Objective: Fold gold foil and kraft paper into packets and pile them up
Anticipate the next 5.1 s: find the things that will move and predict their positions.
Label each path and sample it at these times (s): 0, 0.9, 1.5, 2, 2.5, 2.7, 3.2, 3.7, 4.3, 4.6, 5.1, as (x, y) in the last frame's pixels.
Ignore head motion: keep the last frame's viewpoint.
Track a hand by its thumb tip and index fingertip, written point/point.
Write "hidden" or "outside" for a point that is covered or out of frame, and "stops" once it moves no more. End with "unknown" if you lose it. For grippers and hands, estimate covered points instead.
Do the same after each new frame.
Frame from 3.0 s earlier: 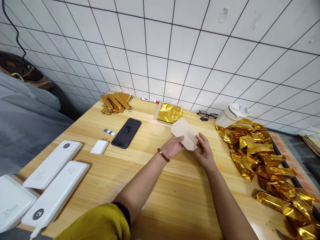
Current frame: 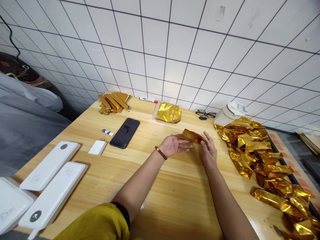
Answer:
kraft-backed gold foil sheet: (191, 137) (189, 134) (190, 135) (187, 135) (187, 134) (184, 135) (183, 136) (186, 135) (186, 138) stops
left hand: (181, 137)/(188, 138) (174, 127)/(184, 129) (181, 133)/(184, 133) (183, 133)/(187, 132) (180, 132)/(182, 130) (179, 131)/(182, 131) (179, 131)/(185, 130) (177, 129)/(184, 129) (184, 136)/(185, 133) (183, 137)/(185, 132) (185, 134)/(186, 133)
right hand: (202, 142)/(199, 137) (198, 145)/(195, 141) (193, 148)/(193, 140) (191, 147)/(191, 139) (196, 145)/(200, 134) (194, 147)/(194, 138) (189, 149)/(188, 140) (194, 145)/(196, 135) (194, 145)/(195, 136) (195, 144)/(195, 137) (187, 150)/(191, 137)

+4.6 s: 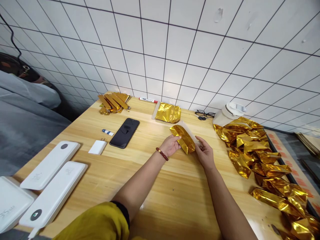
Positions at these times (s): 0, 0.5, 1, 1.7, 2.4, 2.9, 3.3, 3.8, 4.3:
kraft-backed gold foil sheet: (185, 137) (184, 138) (181, 137) (187, 135) (187, 135) (183, 134) (182, 136) (182, 136) (180, 142)
left hand: (182, 137)/(184, 132) (184, 134)/(185, 133) (179, 134)/(183, 132) (177, 129)/(183, 126) (185, 137)/(183, 131) (183, 135)/(183, 132) (181, 131)/(184, 131) (181, 133)/(183, 132) (178, 130)/(179, 129)
right hand: (194, 144)/(194, 137) (186, 150)/(190, 137) (188, 150)/(190, 137) (197, 142)/(201, 133) (194, 145)/(198, 135) (198, 148)/(193, 140) (189, 150)/(186, 142) (192, 147)/(190, 143) (189, 152)/(187, 153)

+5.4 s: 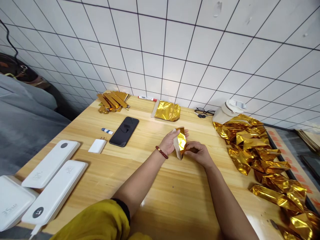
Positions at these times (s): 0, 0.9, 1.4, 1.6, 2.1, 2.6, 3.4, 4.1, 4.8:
kraft-backed gold foil sheet: (180, 143) (201, 142) (192, 136) (188, 137) (184, 135) (188, 136) (187, 139) (180, 142) (185, 138)
left hand: (181, 130)/(183, 128) (193, 145)/(188, 143) (184, 134)/(183, 132) (182, 131)/(183, 131) (180, 130)/(179, 129) (184, 133)/(183, 132) (184, 136)/(184, 130) (178, 130)/(177, 130) (182, 132)/(183, 132)
right hand: (185, 153)/(186, 150) (192, 146)/(192, 141) (194, 145)/(195, 139) (186, 151)/(186, 148) (189, 148)/(187, 141) (190, 144)/(194, 134) (192, 145)/(190, 141) (188, 148)/(186, 145) (196, 143)/(192, 139)

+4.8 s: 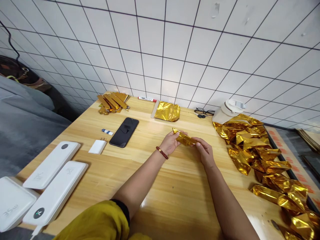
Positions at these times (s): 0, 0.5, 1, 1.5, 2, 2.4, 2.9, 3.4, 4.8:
kraft-backed gold foil sheet: (185, 139) (184, 139) (188, 135) (186, 135) (184, 135) (189, 137) (192, 137) (193, 138) (188, 137)
left hand: (181, 132)/(183, 132) (184, 133)/(184, 135) (182, 131)/(181, 131) (178, 129)/(177, 127) (179, 135)/(180, 130) (180, 138)/(185, 131) (184, 134)/(185, 131) (185, 134)/(187, 131) (183, 132)/(184, 128)
right hand: (195, 143)/(192, 139) (192, 143)/(190, 140) (201, 139)/(198, 136) (195, 142)/(193, 138) (196, 141)/(194, 138) (199, 138)/(197, 135) (202, 138)/(199, 135) (201, 139)/(199, 134) (196, 140)/(195, 134)

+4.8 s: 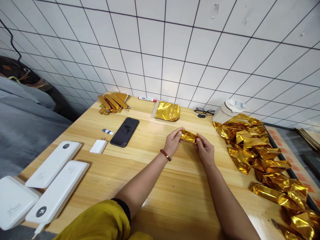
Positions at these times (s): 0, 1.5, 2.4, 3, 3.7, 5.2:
left hand: (183, 132)/(184, 128) (184, 138)/(188, 136) (187, 139)/(188, 137) (186, 137)/(185, 134) (189, 137)/(189, 131) (184, 132)/(187, 131)
right hand: (197, 139)/(195, 134) (199, 141)/(196, 137) (196, 141)/(194, 138) (197, 139)/(196, 136) (204, 137)/(197, 134) (203, 139)/(195, 135)

